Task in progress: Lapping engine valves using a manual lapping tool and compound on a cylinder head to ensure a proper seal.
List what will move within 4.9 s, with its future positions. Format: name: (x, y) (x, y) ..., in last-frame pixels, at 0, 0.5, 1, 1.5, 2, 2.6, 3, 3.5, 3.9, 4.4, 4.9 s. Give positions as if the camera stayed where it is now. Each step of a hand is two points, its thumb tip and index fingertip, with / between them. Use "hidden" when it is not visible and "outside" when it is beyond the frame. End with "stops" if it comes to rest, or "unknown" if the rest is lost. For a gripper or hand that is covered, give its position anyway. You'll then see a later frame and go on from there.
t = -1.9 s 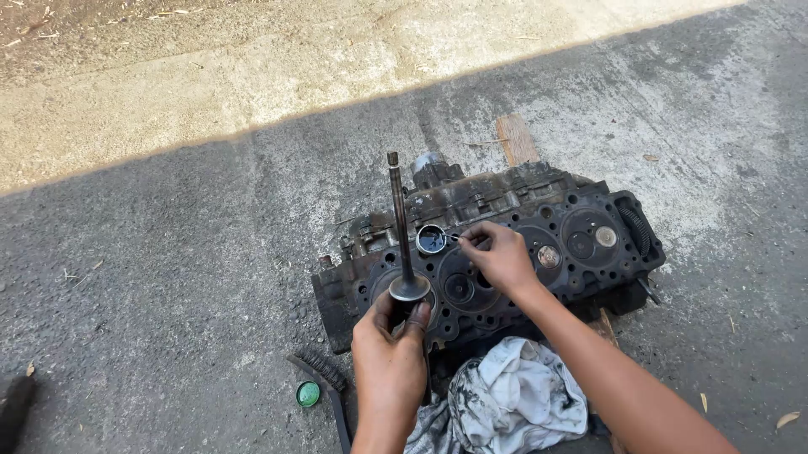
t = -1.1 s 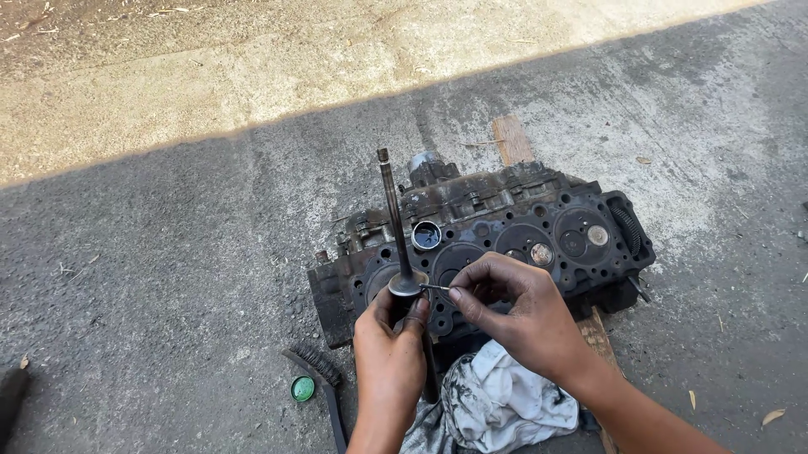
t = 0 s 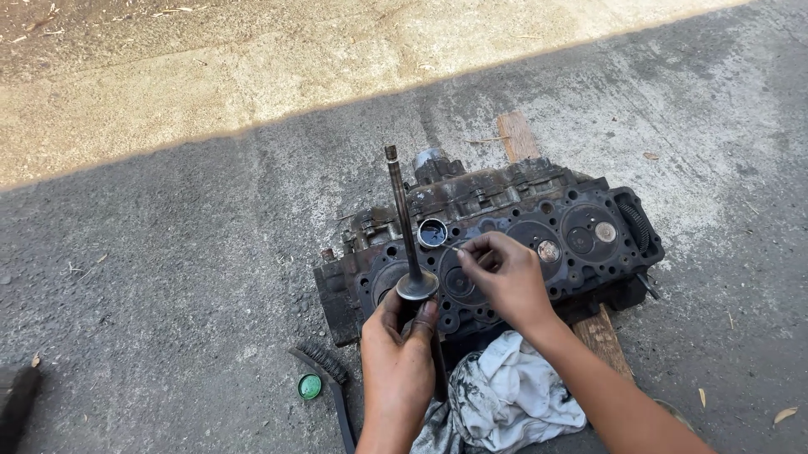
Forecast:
metal engine valve: (410, 248) (413, 245) (419, 251) (415, 255) (412, 252) (412, 251) (411, 249) (413, 259) (354, 260) (406, 249) (407, 256)
dark valve lapping stick: (437, 359) (438, 359) (440, 358) (441, 357) (442, 352) (443, 351) (445, 350) (433, 364) (358, 368) (438, 345) (437, 352)
thin applicator stick: (456, 250) (446, 230) (458, 230) (458, 285) (453, 290) (449, 294) (446, 300) (468, 294) (435, 275) (435, 239) (443, 234)
left hand: (431, 313)/(430, 286) (433, 309)/(429, 285) (437, 310)/(421, 292) (444, 305)/(422, 297) (442, 305)/(423, 296) (443, 306)/(424, 297) (441, 309)/(422, 299) (443, 317)/(419, 305) (375, 330)/(356, 317) (439, 303)/(419, 290) (443, 307)/(413, 307)
right hand: (461, 260)/(462, 257) (454, 234)/(455, 230) (470, 233)/(473, 237) (479, 300)/(478, 292) (472, 304)/(472, 298) (470, 316)/(470, 301) (461, 322)/(463, 304) (481, 317)/(487, 307) (442, 289)/(444, 283) (442, 245)/(447, 242) (452, 242)/(453, 238)

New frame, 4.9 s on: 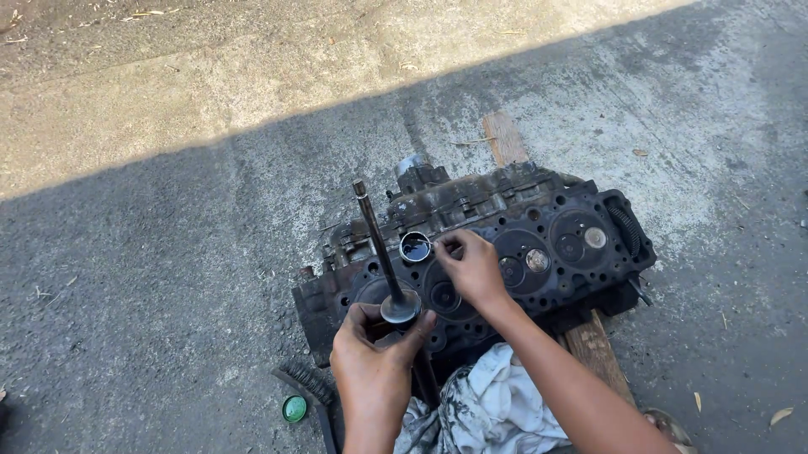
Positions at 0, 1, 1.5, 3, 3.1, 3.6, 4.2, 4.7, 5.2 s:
metal engine valve: (389, 271) (394, 268) (394, 268) (388, 243) (379, 240) (382, 251) (383, 251) stops
dark valve lapping stick: (423, 370) (432, 374) (431, 373) (398, 329) (397, 337) (410, 358) (414, 359) stops
thin applicator stick: (429, 242) (435, 316) (432, 316) hidden hidden (436, 290) (413, 308) (413, 312) (430, 294)
left hand: (428, 323)/(398, 323) (435, 319)/(400, 326) (434, 319)/(399, 327) (386, 300)/(397, 285) (372, 300)/(401, 287) (373, 303)/(408, 289) (384, 305)/(403, 281) (386, 306)/(406, 285) (389, 307)/(407, 286)
right hand: (439, 250)/(440, 246) (452, 336)/(455, 324) (446, 336)/(450, 323) (439, 253)/(450, 255) (441, 255)/(451, 258) (455, 309)/(456, 300) (428, 326)/(430, 315) (420, 333)/(429, 319) (444, 318)/(450, 306)

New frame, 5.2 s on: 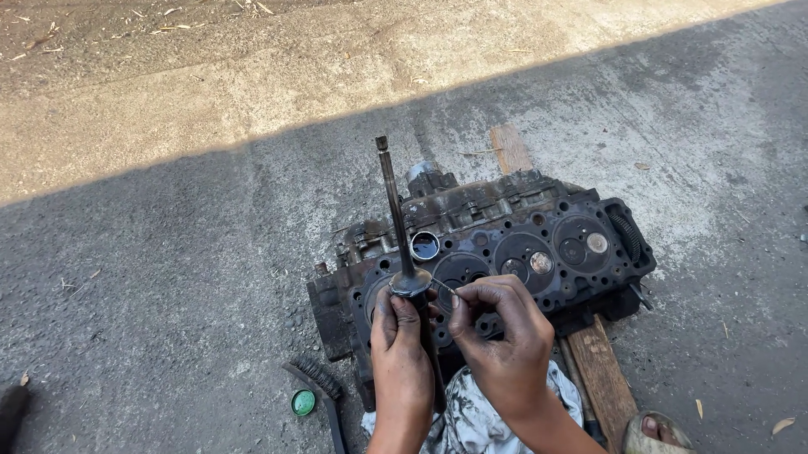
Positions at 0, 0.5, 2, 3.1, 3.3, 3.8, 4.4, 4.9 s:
metal engine valve: (403, 245) (402, 246) (398, 262) (392, 262) (392, 263) (393, 264) (406, 268) (418, 266)
dark valve lapping stick: (429, 351) (431, 353) (440, 353) (445, 355) (446, 356) (436, 359) (447, 367) (453, 371)
thin applicator stick: (443, 285) (439, 291) (439, 285) (437, 300) (440, 289) (420, 314) (451, 248) (452, 248)
left hand: (402, 299)/(420, 280) (401, 299)/(424, 287) (433, 312)/(429, 293) (432, 313)/(425, 292) (433, 315)/(426, 291) (428, 323)/(421, 293) (443, 323)/(436, 300) (448, 323)/(442, 301)
right hand: (456, 309)/(463, 296) (450, 314)/(457, 302) (455, 298)/(456, 292) (451, 322)/(454, 307) (455, 309)/(457, 294) (434, 337)/(439, 320) (459, 254)/(462, 249) (460, 254)/(463, 243)

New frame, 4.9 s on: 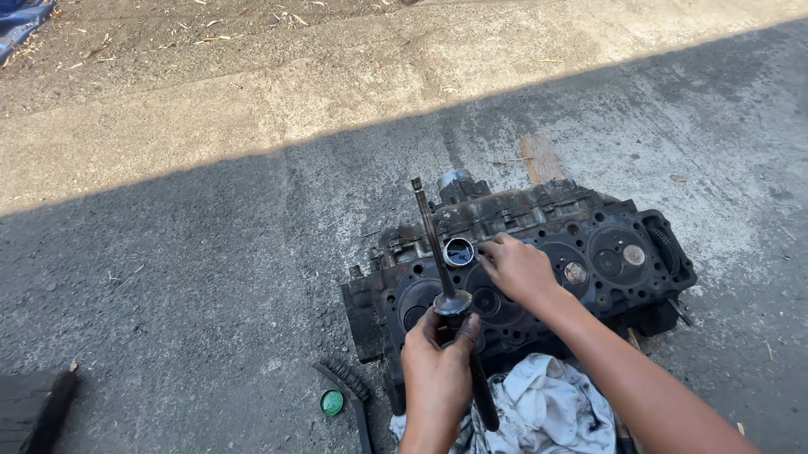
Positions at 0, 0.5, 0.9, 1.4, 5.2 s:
metal engine valve: (443, 270) (477, 278) (533, 286) (530, 279) hidden
dark valve lapping stick: (477, 376) (525, 385) (621, 357) (597, 302) (546, 269)
left hand: (473, 328)/(467, 305) (510, 328)/(515, 338) (516, 347)/(532, 352) (494, 450)/(510, 392) (573, 263)/(519, 241)
right hand: (483, 259)/(486, 248) outside/(529, 449) (602, 362)/(583, 342) (589, 317)/(570, 292) (558, 220)/(516, 207)

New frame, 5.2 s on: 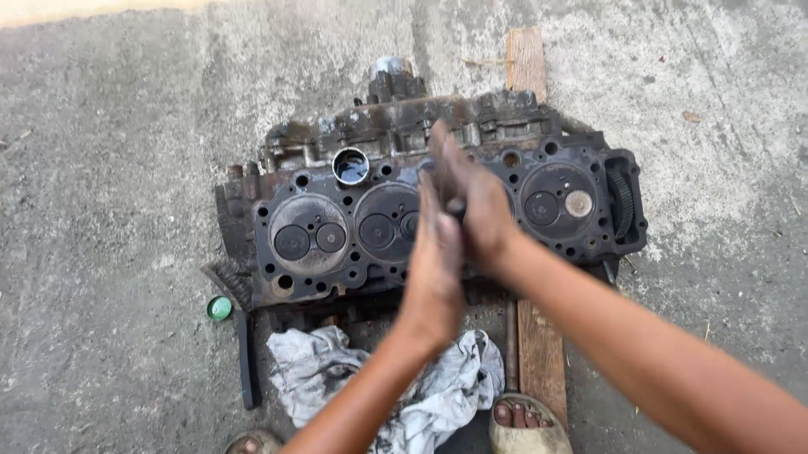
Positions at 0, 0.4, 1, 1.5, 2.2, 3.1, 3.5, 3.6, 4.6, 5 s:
dark valve lapping stick: (452, 208) (401, 230) (422, 228) stops
stained white rag: (410, 385) (410, 385) (410, 378) (534, 303) (585, 322) (490, 257) (487, 234) (495, 239) (334, 255) (395, 287)
left hand: (452, 208)/(432, 168) (420, 212)/(413, 169) (429, 429)/(406, 352) (447, 361)/(452, 326) (480, 393)/(477, 371) (498, 382)/(506, 362) (501, 388)/(507, 371) (500, 385)/(507, 366) (309, 224)/(275, 185) (399, 244)/(387, 202)
right hand: (448, 148)/(424, 124) (439, 172)/(430, 135) (497, 185)/(478, 175) (552, 286)/(538, 236) (577, 272)/(601, 272) (464, 190)/(449, 150) (462, 166)/(460, 161) (479, 170)/(489, 166) (478, 316)/(458, 315) (470, 320)/(450, 319)

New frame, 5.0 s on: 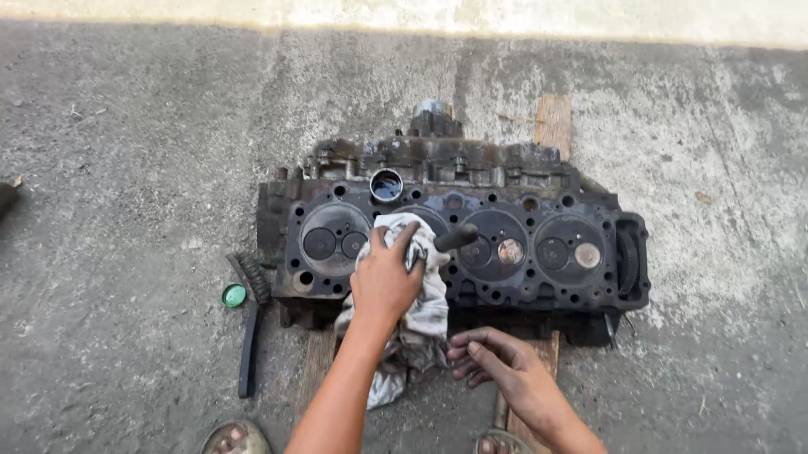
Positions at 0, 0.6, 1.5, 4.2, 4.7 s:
dark valve lapping stick: (456, 238) (456, 238) (456, 238) (424, 247) (470, 244)
stained white rag: (410, 303) (394, 342) (401, 314) (400, 402) (400, 402)
left hand: (418, 265)/(414, 224) (387, 299)/(390, 269) (409, 263)/(405, 253) (450, 210)/(444, 176) (500, 246)/(468, 200)
right hand: (476, 348)/(456, 345) (498, 341)/(477, 335) (480, 335)/(459, 333) (476, 220)/(460, 172) (492, 181)/(482, 142)

